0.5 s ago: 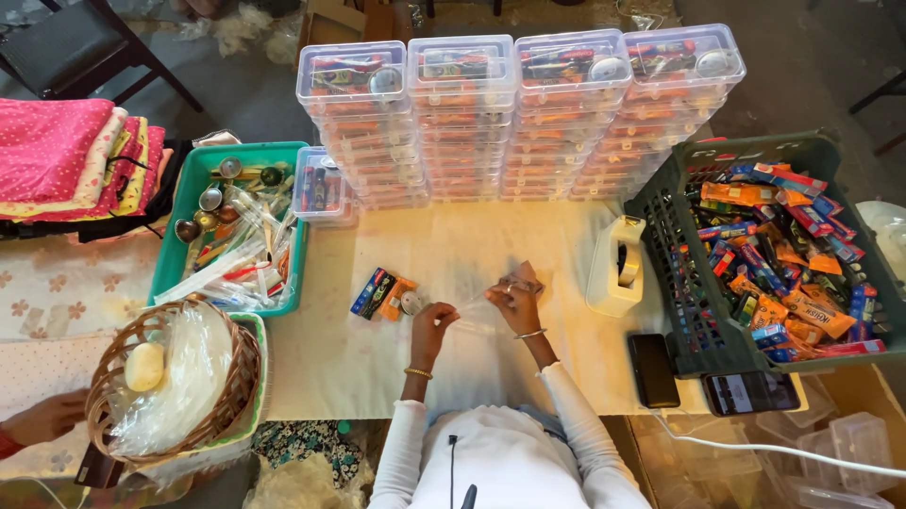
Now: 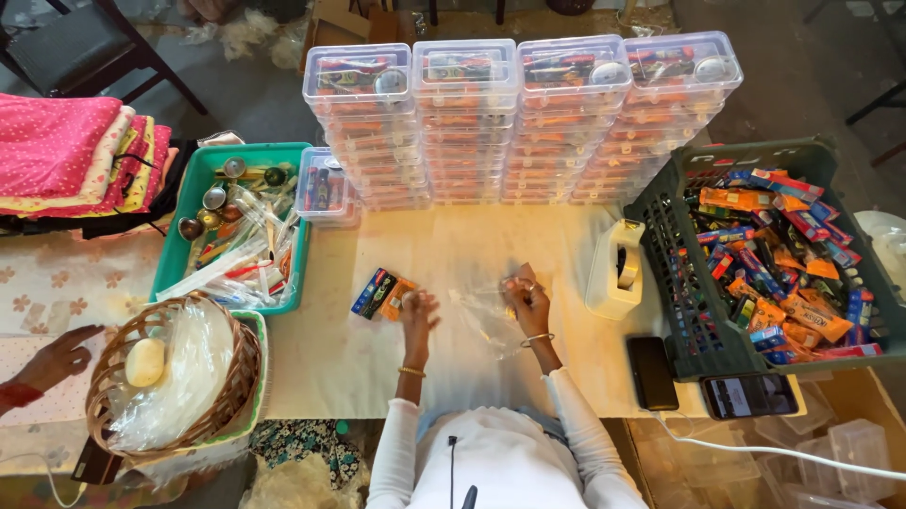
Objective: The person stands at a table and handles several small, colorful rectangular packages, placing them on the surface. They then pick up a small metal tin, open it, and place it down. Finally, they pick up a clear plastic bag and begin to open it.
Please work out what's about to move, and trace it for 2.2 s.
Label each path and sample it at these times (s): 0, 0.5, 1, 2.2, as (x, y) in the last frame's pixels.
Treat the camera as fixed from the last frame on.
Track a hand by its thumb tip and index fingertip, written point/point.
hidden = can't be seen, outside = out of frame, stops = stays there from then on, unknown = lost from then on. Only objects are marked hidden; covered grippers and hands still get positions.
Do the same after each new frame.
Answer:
clear plastic bag: (478, 320) (475, 327) (473, 308) (472, 297)
left hand: (424, 295)/(425, 293) (441, 297)/(446, 298) (450, 305)/(455, 308) (460, 311)/(460, 316)
right hand: (511, 285)/(511, 282) (506, 288)/(500, 291) (493, 298)/(490, 301) (484, 312)/(494, 320)

